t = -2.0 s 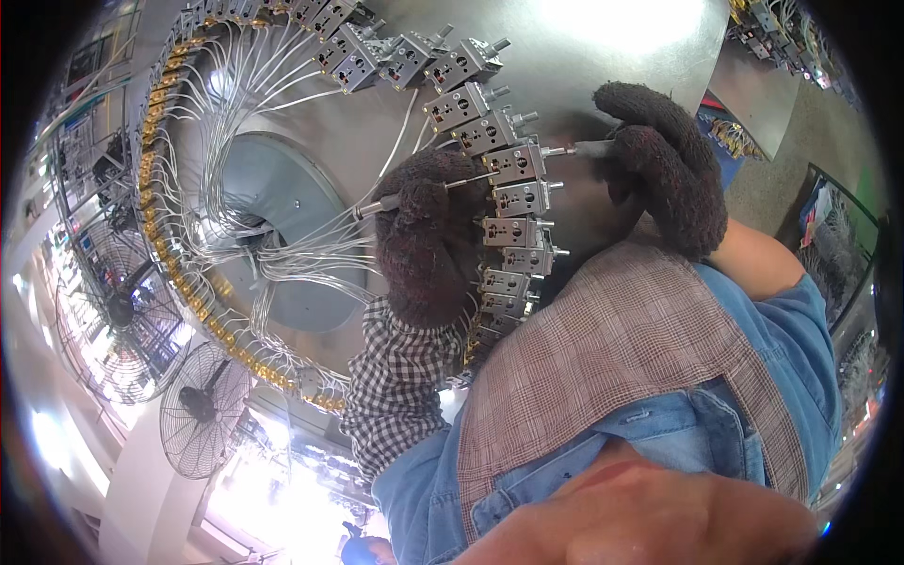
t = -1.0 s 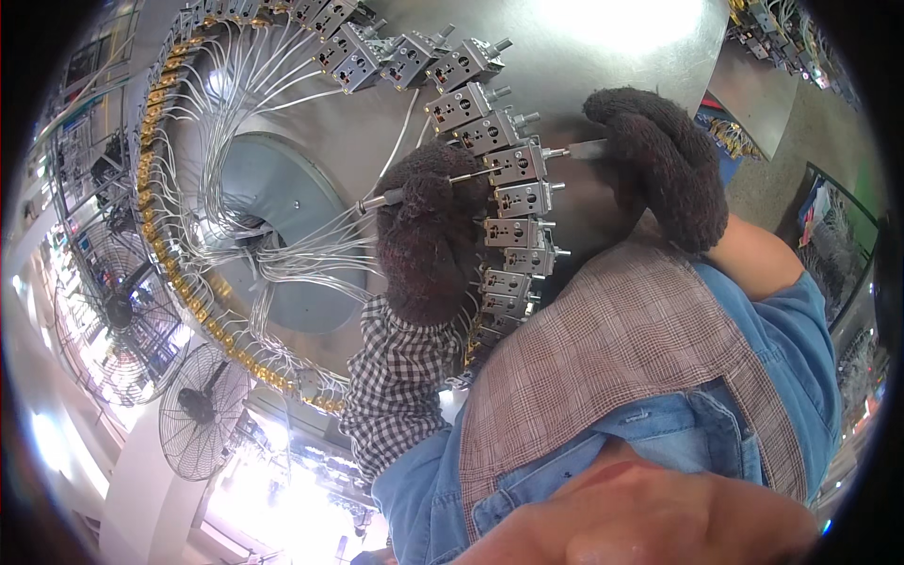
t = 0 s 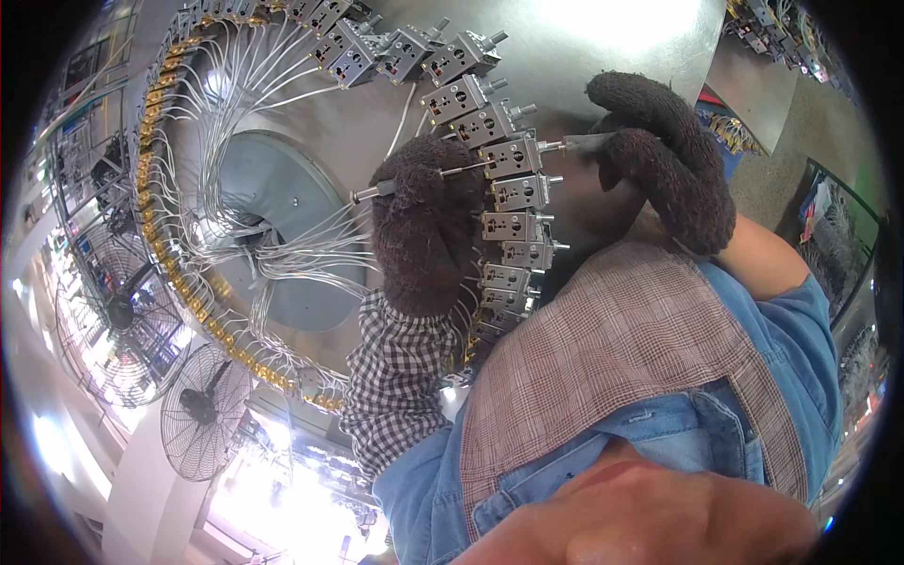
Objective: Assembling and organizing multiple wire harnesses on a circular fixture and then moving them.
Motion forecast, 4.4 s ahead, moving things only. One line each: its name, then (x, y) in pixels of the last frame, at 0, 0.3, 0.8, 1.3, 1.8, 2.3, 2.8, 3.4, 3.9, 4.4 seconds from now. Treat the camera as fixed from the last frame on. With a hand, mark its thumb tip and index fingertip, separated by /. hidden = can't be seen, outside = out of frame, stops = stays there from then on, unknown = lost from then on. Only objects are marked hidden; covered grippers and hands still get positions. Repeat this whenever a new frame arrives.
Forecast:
slim metal screwdriver with long shaft: (408, 182) (409, 183) (408, 183) (409, 185) (404, 191) (416, 222) (409, 218) (411, 214) stops
gray-handled adjusting screwdriver: (586, 143) (586, 144) (587, 145) (585, 143) (589, 147) (598, 178) (579, 179) stops
left hand: (415, 165)/(444, 148) (412, 171)/(441, 149) (408, 165)/(442, 148) (420, 172)/(443, 155) (401, 181)/(446, 158) (438, 221)/(462, 192) (406, 210)/(432, 182) (426, 208)/(448, 183) (424, 210)/(445, 182) (413, 200)/(438, 181)
right hand: (628, 134)/(600, 90) (621, 133)/(592, 95) (619, 141)/(587, 102) (608, 154)/(593, 109) (632, 137)/(603, 91) (636, 174)/(615, 125) (612, 177)/(592, 136) (603, 195)/(584, 152) (608, 190)/(584, 149) (613, 169)/(589, 131)

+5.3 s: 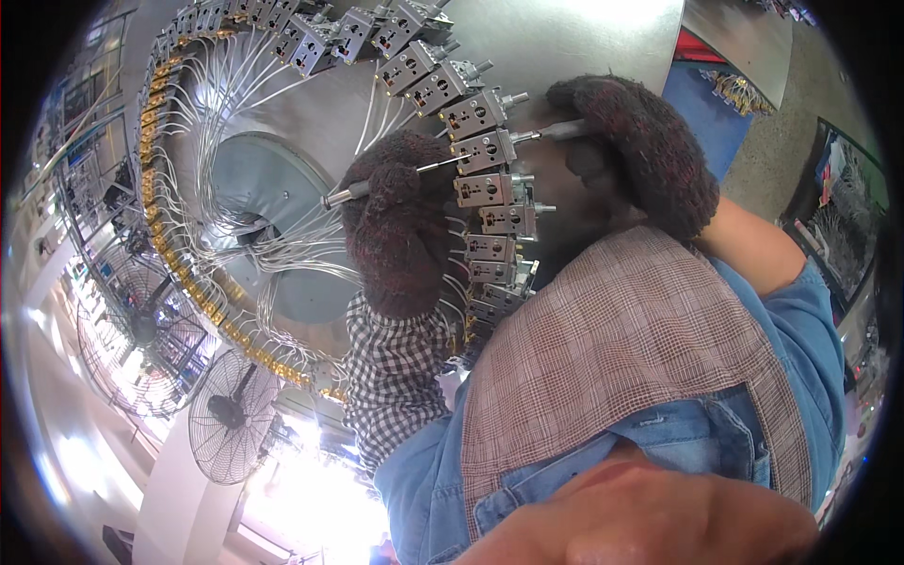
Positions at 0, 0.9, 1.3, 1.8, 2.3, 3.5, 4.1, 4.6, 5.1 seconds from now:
left hand: (397, 174)/(419, 148) (394, 180)/(413, 152) (389, 175)/(413, 148) (393, 173)/(414, 149) (403, 185)/(413, 152) (369, 149)/(361, 125) (398, 168)/(398, 156) (394, 165)/(428, 148) (396, 177)/(420, 148)
right hand: (592, 114)/(561, 86) (600, 154)/(567, 101) (605, 106)/(562, 92) (596, 148)/(567, 98) (585, 147)/(561, 111) (540, 111)/(519, 129) (578, 126)/(540, 86) (589, 92)/(556, 98) (597, 110)/(562, 100)

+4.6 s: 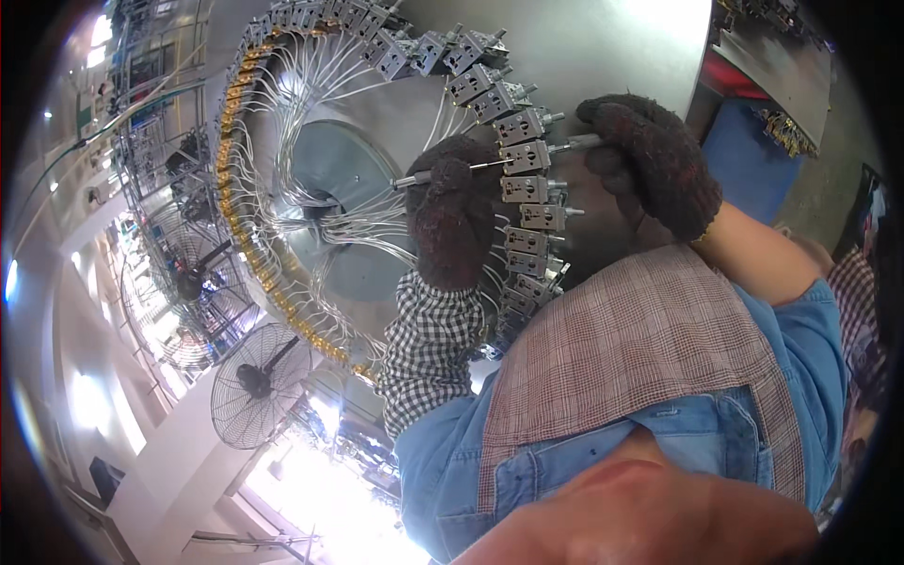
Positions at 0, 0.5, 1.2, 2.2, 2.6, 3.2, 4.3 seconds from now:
slim metal screwdriver with long shaft: (439, 174) (444, 176) (439, 175) (444, 173) (441, 174) (435, 164) (354, 13)
gray-handled adjusting screwdriver: (583, 141) (589, 146) (589, 147) (591, 148) (592, 146) (608, 142) hidden
circular fixture loaded with wired metal components: (364, 191) (364, 191) (364, 191) (364, 191) (364, 191) (364, 191) (342, 132)
left hand: (446, 159)/(476, 150) (447, 168)/(470, 150) (444, 171)/(461, 144) (454, 164)/(476, 150) (452, 171)/(468, 141) (429, 160)/(467, 141) outside
right hand: (609, 114)/(586, 119) (619, 130)/(593, 121) (622, 134)/(598, 116) (622, 130)/(599, 122) (626, 125)/(599, 113) (641, 123)/(610, 102) outside

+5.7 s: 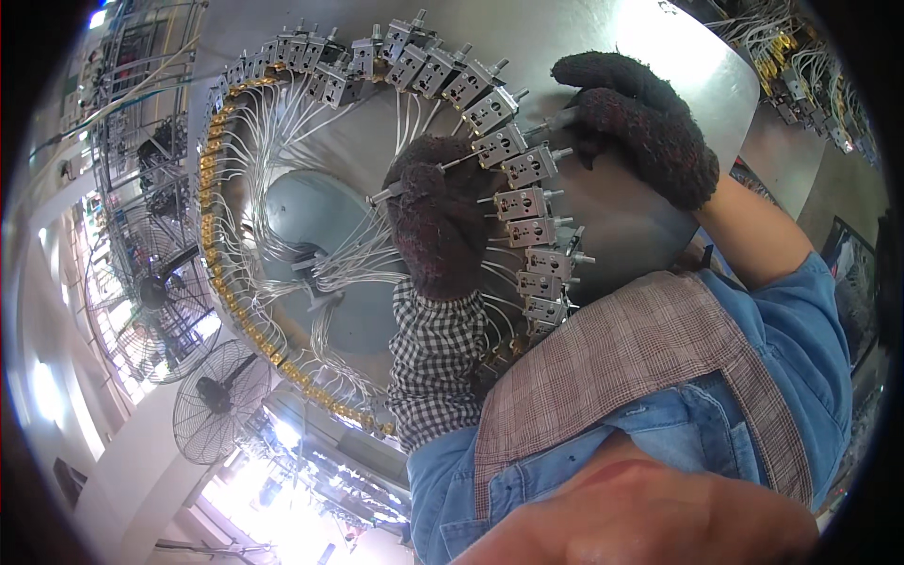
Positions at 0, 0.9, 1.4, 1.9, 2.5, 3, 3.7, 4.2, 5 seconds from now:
slim metal screwdriver with long shaft: (414, 182) (416, 179) (415, 178) (408, 178) (411, 178) (413, 175) (417, 177) (415, 176) (432, 205)
gray-handled adjusting screwdriver: (562, 119) (560, 115) (561, 114) (557, 114) (558, 113) (559, 111) (557, 114) (556, 113) (594, 139)
left hand: (416, 175)/(449, 148) (410, 170)/(449, 143) (431, 165)/(463, 154) (416, 172)/(446, 143) (419, 161)/(446, 142) (429, 164)/(456, 149) (445, 158)/(457, 141) (430, 178)/(459, 164) (439, 202)/(464, 170)
right hand: (593, 97)/(564, 77) (592, 84)/(564, 60) (591, 77)/(560, 72) (576, 73)/(551, 76) (581, 78)/(558, 75) (581, 80)/(556, 79) (572, 78)/(551, 75) (576, 81)/(554, 72) (627, 118)/(598, 92)

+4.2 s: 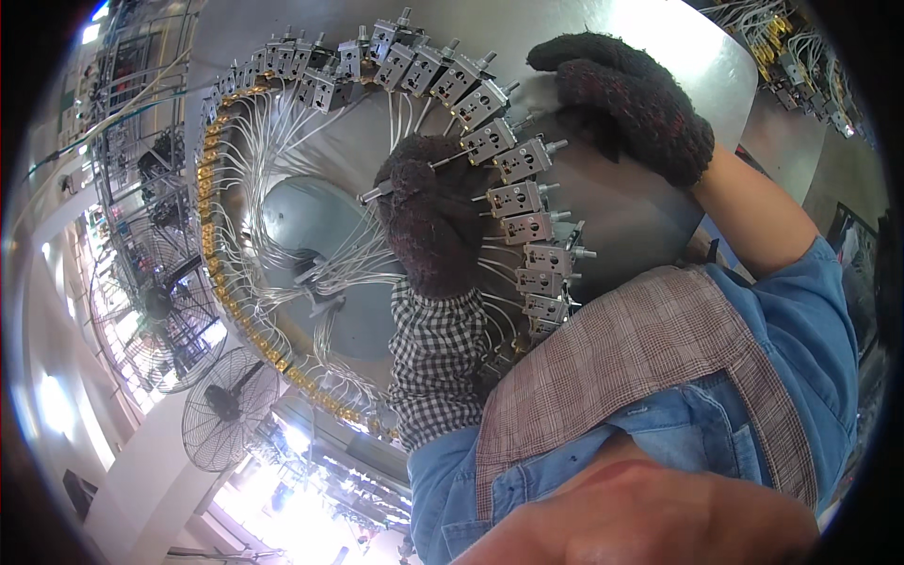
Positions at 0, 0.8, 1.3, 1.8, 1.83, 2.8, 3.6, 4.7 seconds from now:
slim metal screwdriver with long shaft: (407, 179) (426, 208) (434, 202) stops
gray-handled adjusting screwdriver: (549, 107) (590, 133) (576, 139) (574, 134) (575, 133) (575, 136) (571, 136) (578, 129)
left hand: (422, 181)/(452, 164) (432, 205)/(458, 170) (431, 197)/(464, 169) (429, 193)/(469, 161) (430, 195)/(468, 162) (444, 194)/(462, 163) (449, 194)/(465, 165) (426, 194)/(466, 165)
right hand: (568, 73)/(545, 65) (624, 109)/(592, 84) (618, 118)/(584, 89) (609, 112)/(586, 82) (608, 109)/(584, 82) (605, 101)/(580, 71) (611, 107)/(581, 94) (597, 104)/(571, 85)

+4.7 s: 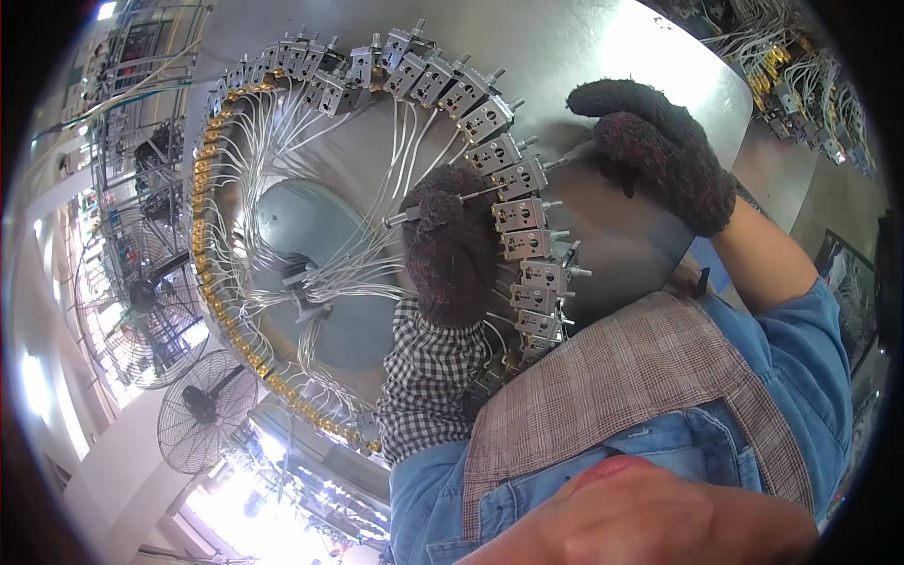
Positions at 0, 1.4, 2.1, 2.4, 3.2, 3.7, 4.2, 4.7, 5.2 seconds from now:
slim metal screwdriver with long shaft: (434, 208) (418, 228) (421, 231) (419, 231) (435, 232) (426, 231) stops
gray-handled adjusting screwdriver: (581, 151) (601, 165) (573, 204) (572, 204) (574, 202) (575, 201) stops
left hand: (430, 205)/(470, 179) (425, 218)/(447, 194) (424, 231)/(443, 200) (426, 232)/(442, 201) (439, 223)/(460, 209) (415, 225)/(451, 204) (435, 229)/(447, 197) (443, 225)/(458, 194) (437, 239)/(458, 202)
right hand: (601, 127)/(577, 108) (629, 152)/(603, 122) (603, 200)/(586, 160) (600, 200)/(585, 162) (595, 208)/(576, 179) (610, 190)/(582, 170) (615, 198)/(595, 155) (605, 192)/(586, 156) (610, 180)/(585, 151)

